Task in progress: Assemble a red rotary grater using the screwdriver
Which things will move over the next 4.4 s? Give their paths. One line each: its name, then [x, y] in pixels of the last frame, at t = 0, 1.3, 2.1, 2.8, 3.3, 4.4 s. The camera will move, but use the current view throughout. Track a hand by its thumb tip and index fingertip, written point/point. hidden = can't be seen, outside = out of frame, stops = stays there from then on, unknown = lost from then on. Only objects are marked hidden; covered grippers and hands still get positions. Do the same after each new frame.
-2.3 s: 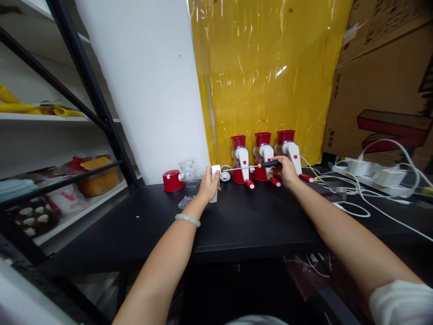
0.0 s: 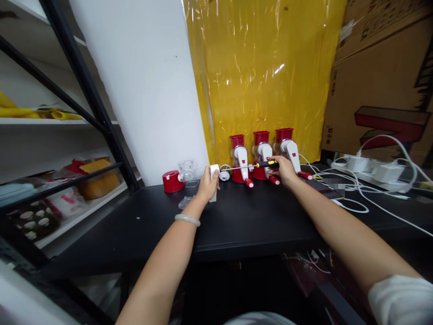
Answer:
right hand: [273, 158]/[269, 158] [273, 154]/[274, 162] [278, 154]/[274, 160] [279, 158]/[274, 158] [282, 152]/[278, 155] [277, 152]/[276, 157]

